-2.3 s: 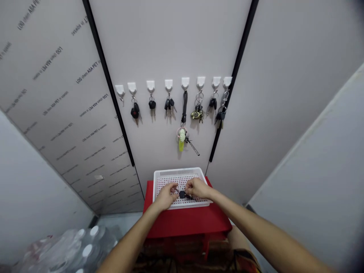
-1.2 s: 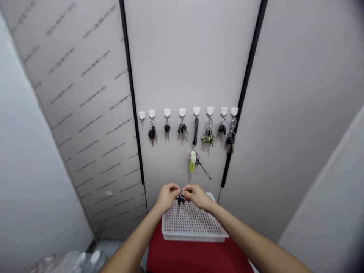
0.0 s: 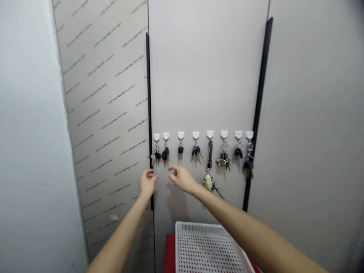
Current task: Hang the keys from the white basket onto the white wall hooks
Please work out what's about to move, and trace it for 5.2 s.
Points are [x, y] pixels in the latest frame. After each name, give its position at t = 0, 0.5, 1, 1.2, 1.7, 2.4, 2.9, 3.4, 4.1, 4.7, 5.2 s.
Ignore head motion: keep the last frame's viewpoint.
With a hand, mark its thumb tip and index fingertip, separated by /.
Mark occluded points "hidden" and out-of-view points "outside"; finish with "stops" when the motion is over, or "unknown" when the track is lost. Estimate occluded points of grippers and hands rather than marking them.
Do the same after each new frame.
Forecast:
black and silver key bunch: [156, 155] [156, 155] [156, 155] [156, 155] [159, 153] [162, 149] [157, 141] hidden hidden outside outside
keys with black and red fob: [165, 154] [165, 154] [165, 154] [165, 154] [166, 153] [168, 151] [163, 144] [198, 220] [215, 250] stops
pair of round black keys: [181, 150] [181, 150] [181, 150] [181, 150] [181, 150] [171, 147] [167, 137] [198, 210] [218, 272] stops
bunch of three black keys: [196, 151] [196, 151] [196, 151] [196, 151] [196, 151] [196, 151] [196, 151] [196, 151] [199, 144] [202, 137] [216, 212]
strap keychain with yellow-green charm: [209, 177] [209, 177] [209, 177] [209, 177] [209, 177] [209, 177] [209, 177] [209, 177] [217, 172] [227, 242] [233, 264]
left hand: [156, 176]/[154, 170] [221, 176]/[198, 149] [232, 169]/[207, 137] [210, 175]/[191, 150] [169, 157]/[155, 152] [169, 147]/[169, 147] [163, 140]/[164, 141] unknown
right hand: [172, 177]/[168, 171] [230, 170]/[241, 143] [232, 167]/[243, 137] [211, 174]/[219, 149] [178, 152]/[181, 148] [169, 145]/[166, 146] [165, 141]/[162, 141] [200, 215]/[197, 218] [215, 144]/[212, 148] [218, 207]/[221, 213] [221, 236]/[221, 239]

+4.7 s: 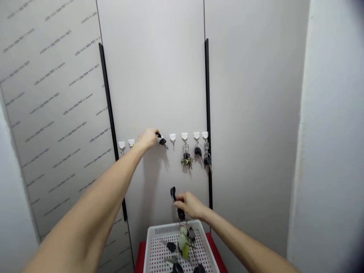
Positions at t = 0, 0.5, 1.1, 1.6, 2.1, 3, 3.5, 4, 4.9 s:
bunch of three black keys: [162, 141] [172, 209] [187, 242] [187, 242] [187, 242] hidden hidden hidden hidden
strap keychain with yellow-green charm: [183, 235] [196, 253] [198, 258] stops
key bunch with brass charm: [186, 159] [186, 159] [188, 156] [184, 153] [181, 143] [174, 204] [163, 252] [161, 254] [161, 254]
small black key bunch: [198, 152] [198, 152] [200, 147] [199, 148] [190, 160] hidden hidden hidden hidden
black keys with metal clip: [207, 159] [207, 159] [207, 159] [207, 159] [207, 159] [206, 155] [199, 161] [171, 245] hidden
left hand: [158, 136]/[161, 136] [168, 206]/[174, 210] [191, 161]/[185, 157] [183, 139]/[184, 140] [182, 134]/[183, 134] [172, 177]/[172, 181] [159, 240]/[159, 245] [161, 236]/[163, 236] [167, 174]/[173, 195]
right hand: [176, 204]/[179, 209] [183, 230]/[184, 233] [200, 147]/[198, 148] [200, 145]/[201, 147] [191, 159]/[191, 162] [208, 155]/[208, 157] [196, 155]/[195, 159] [173, 226]/[177, 236] [189, 173]/[188, 194]

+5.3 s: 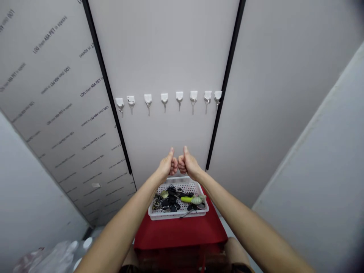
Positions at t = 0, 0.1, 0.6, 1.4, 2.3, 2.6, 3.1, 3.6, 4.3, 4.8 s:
black keys with metal clip: hidden hidden [172, 190] [182, 171] [223, 110] [222, 109] [217, 119] [215, 122] stops
left hand: [172, 152]/[176, 168] [173, 169]/[173, 179] [166, 191]/[168, 190] [179, 166]/[180, 165] [216, 134]/[219, 122] [220, 131]/[222, 121] [204, 152]/[205, 143] [169, 206]/[171, 196] [166, 192]/[168, 189] [188, 160]/[187, 156]
right hand: [183, 149]/[183, 166] [176, 164]/[179, 178] [174, 188]/[170, 188] [183, 165]/[181, 168] [221, 110]/[218, 113] [222, 107]/[220, 111] [221, 117]/[218, 118] [178, 200]/[174, 197] [177, 196]/[173, 192] [192, 155]/[191, 159]

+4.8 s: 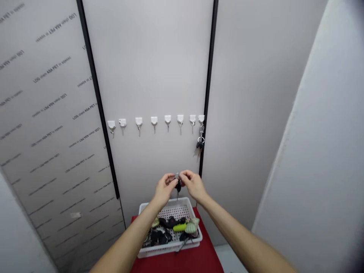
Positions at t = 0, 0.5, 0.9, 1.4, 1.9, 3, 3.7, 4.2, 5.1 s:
pair of round black keys: hidden hidden hidden hidden hidden hidden hidden [170, 209] [180, 131]
small black key bunch: [178, 184] [191, 135] [195, 133] [193, 135] stops
left hand: [177, 181]/[176, 177] [192, 142]/[191, 135] [194, 143]/[193, 134] [171, 171]/[172, 164] [157, 229]/[161, 219] [156, 226]/[157, 220] [153, 235]/[157, 231] [156, 219]/[160, 212] [182, 133]/[183, 134]
right hand: [180, 176]/[179, 180] [193, 129]/[190, 131] [198, 124]/[196, 126] [197, 128]/[194, 129] [169, 219]/[166, 217] [170, 227]/[168, 224] [167, 239]/[163, 234] [167, 199]/[166, 200] [185, 123]/[184, 122]

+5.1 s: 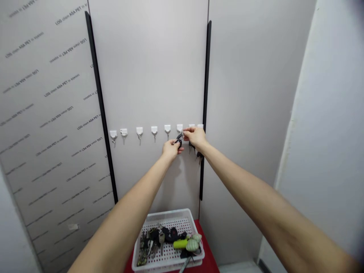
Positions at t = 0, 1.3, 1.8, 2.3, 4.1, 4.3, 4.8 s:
strap keychain with yellow-green charm: [188, 243] [188, 243] [174, 236] [163, 226] [173, 173] [169, 172] [164, 176]
left hand: [180, 143]/[181, 143] [152, 252]/[157, 241] [157, 244]/[159, 234] [167, 236]/[166, 219] [172, 150]/[174, 150] [172, 151]/[174, 151] [157, 201]/[159, 193]
right hand: [184, 133]/[183, 132] [167, 251]/[162, 242] [187, 241]/[178, 226] [171, 231]/[167, 214] [166, 136]/[169, 139] [166, 138]/[169, 140] [170, 187]/[169, 181]

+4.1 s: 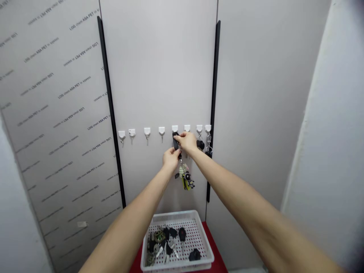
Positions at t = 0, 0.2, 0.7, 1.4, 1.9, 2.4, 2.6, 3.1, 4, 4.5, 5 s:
bunch of three black keys: hidden hidden hidden hidden [173, 235] [175, 241] [175, 244] [177, 253] [177, 253] [177, 253] [175, 245]
strap keychain with yellow-green charm: [184, 173] [179, 172] [174, 176] stops
key bunch with brass charm: [156, 238] [156, 238] [156, 238] hidden hidden [161, 223] [160, 224] [159, 216] [162, 150] [161, 153] [161, 153]
left hand: [180, 150]/[182, 150] [180, 151]/[182, 152] [166, 201]/[167, 194] [161, 242]/[165, 233] [158, 241]/[163, 233] [161, 209]/[160, 202] [160, 203]/[159, 197] [158, 196]/[156, 191] [158, 148]/[159, 140] [158, 174]/[158, 164] [164, 256]/[170, 242]
right hand: [175, 136]/[177, 139] [174, 138]/[177, 141] [178, 188]/[177, 182] [170, 246]/[169, 241] [180, 229]/[178, 233] [166, 236]/[158, 227] [164, 230]/[162, 232] [165, 214]/[163, 220] [163, 140]/[162, 141] [167, 165]/[162, 160] [180, 250]/[174, 239]

